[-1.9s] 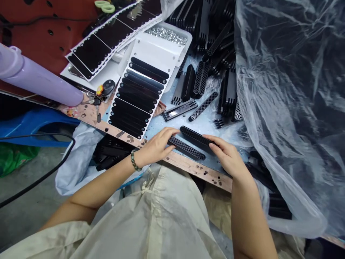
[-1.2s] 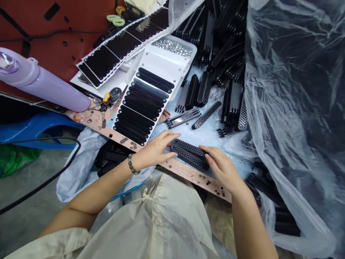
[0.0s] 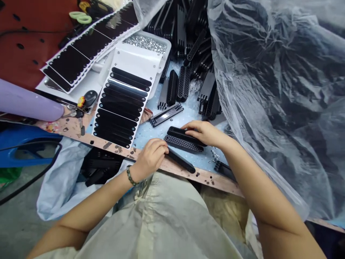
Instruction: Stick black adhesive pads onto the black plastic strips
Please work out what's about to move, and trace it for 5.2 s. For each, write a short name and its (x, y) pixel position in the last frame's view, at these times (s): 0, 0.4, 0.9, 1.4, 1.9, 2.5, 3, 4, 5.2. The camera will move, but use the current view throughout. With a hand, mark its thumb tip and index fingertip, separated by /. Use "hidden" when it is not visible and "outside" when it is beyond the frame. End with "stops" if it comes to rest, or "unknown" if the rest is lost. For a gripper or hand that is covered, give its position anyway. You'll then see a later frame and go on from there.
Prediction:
black lattice plastic strip: (180, 160) (180, 159) (176, 155) (176, 155) (176, 155) (176, 155) (179, 157) (176, 152) (177, 155)
black lattice plastic strip: (183, 145) (183, 153) (181, 148) (181, 148) (181, 148) (181, 148) (181, 149) (178, 148) (178, 148)
black lattice plastic strip: (187, 136) (184, 146) (182, 141) (182, 141) (182, 141) (182, 141) (181, 141) stops
black lattice plastic strip: (167, 115) (167, 115) (167, 115) (176, 114) (182, 132) (184, 133) (181, 134) stops
black lattice plastic strip: hidden hidden (204, 103) (203, 129) (221, 135) (190, 122) (184, 124) (181, 129) (181, 129)
left hand: (162, 154)/(168, 153) (174, 154)/(182, 137) (169, 133)/(172, 120) (166, 122)/(168, 120) (175, 128)/(176, 128) (169, 160)/(174, 131) (173, 155)/(177, 127) (149, 142)/(151, 126) (139, 75)/(139, 71)
right hand: (186, 130)/(180, 129) (189, 120)/(184, 119) (201, 98)/(204, 85) (216, 139)/(211, 129) (235, 147)/(232, 137) (213, 149)/(209, 143) (188, 127)/(181, 120) (182, 160)/(175, 153) (146, 69)/(143, 57)

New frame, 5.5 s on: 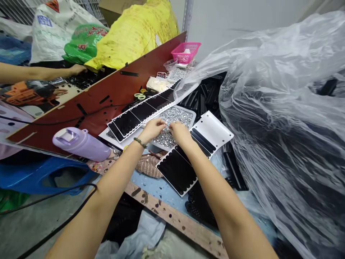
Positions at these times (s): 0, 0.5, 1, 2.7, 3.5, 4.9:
partly used white sheet of black adhesive pads: (195, 153) (195, 153) (192, 142) (192, 145) stops
handful of small silver washers: (169, 128) (176, 128) (234, 171) (199, 181) (196, 181) (214, 193)
left hand: (166, 127)/(166, 126) (162, 118)/(162, 124) (187, 161)/(191, 159) outside (194, 190)/(194, 187) (189, 193)/(195, 187)
right hand: (172, 129)/(169, 129) (173, 125)/(171, 128) (231, 168)/(225, 163) (201, 181)/(198, 182) (202, 183)/(200, 187) (222, 197)/(214, 189)

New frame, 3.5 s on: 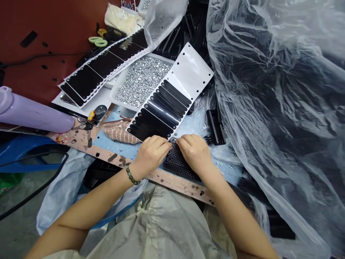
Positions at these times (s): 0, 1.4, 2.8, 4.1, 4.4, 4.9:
handful of small silver washers: (174, 140) (189, 149) (190, 149) (203, 151) (201, 151) (197, 152)
left hand: (170, 149)/(171, 147) (164, 152)/(171, 146) (183, 151)/(184, 151) (197, 156)/(203, 154) (199, 154)/(203, 153) (207, 159)/(207, 160)
right hand: (179, 142)/(178, 146) (197, 151)/(190, 145) (195, 145)/(190, 144) (209, 154)/(205, 155) (213, 163)/(204, 154) (219, 163)/(211, 159)

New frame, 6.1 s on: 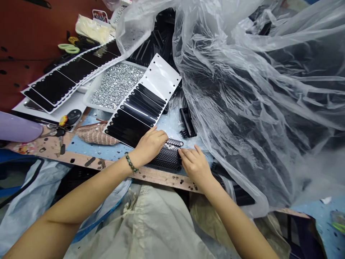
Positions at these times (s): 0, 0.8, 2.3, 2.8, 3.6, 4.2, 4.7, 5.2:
left hand: (166, 140)/(167, 142) (166, 142)/(170, 142) (166, 148)/(169, 147) (156, 147)/(158, 147) (148, 148)/(150, 147) (145, 153)/(149, 151) (142, 161)/(151, 153) (139, 162)/(150, 154)
right hand: (183, 157)/(176, 152) (183, 158)/(176, 152) (179, 148)/(175, 147) (182, 159)/(179, 158) (181, 157)/(180, 157) (181, 157)/(180, 157) (182, 157)/(180, 156) (185, 165)/(178, 156)

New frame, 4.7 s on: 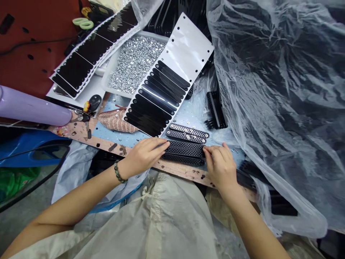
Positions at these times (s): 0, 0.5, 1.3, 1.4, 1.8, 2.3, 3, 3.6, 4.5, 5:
left hand: (161, 152)/(171, 145) (158, 153)/(170, 145) (158, 149)/(170, 144) (165, 147)/(172, 141) (186, 134)/(186, 134) (165, 151)/(169, 149) (158, 158)/(168, 152) (158, 158)/(168, 150) (169, 162)/(168, 148) unknown
right hand: (206, 152)/(204, 151) (210, 161)/(202, 150) (207, 155)/(202, 151) (205, 150)/(203, 149) (197, 138)/(193, 138) (210, 160)/(205, 159) (202, 168)/(201, 156) (199, 167)/(202, 157) (169, 153)/(168, 153) unknown

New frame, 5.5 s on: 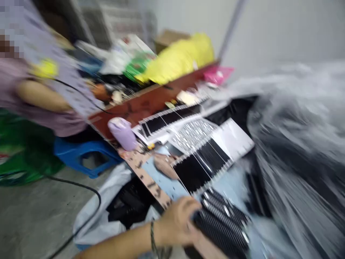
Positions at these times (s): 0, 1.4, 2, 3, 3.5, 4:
black lattice plastic strip: (216, 237) (208, 229) (209, 228) (210, 232) (215, 233) (214, 233)
left hand: (201, 230)/(203, 207) outside/(234, 235) outside/(235, 236) outside/(230, 242) (226, 258)/(232, 248) (224, 253)/(237, 245)
right hand: (224, 192)/(227, 185) (237, 213)/(230, 206) outside/(240, 250) (214, 220)/(207, 213) (209, 214)/(205, 217) (207, 211)/(203, 215)

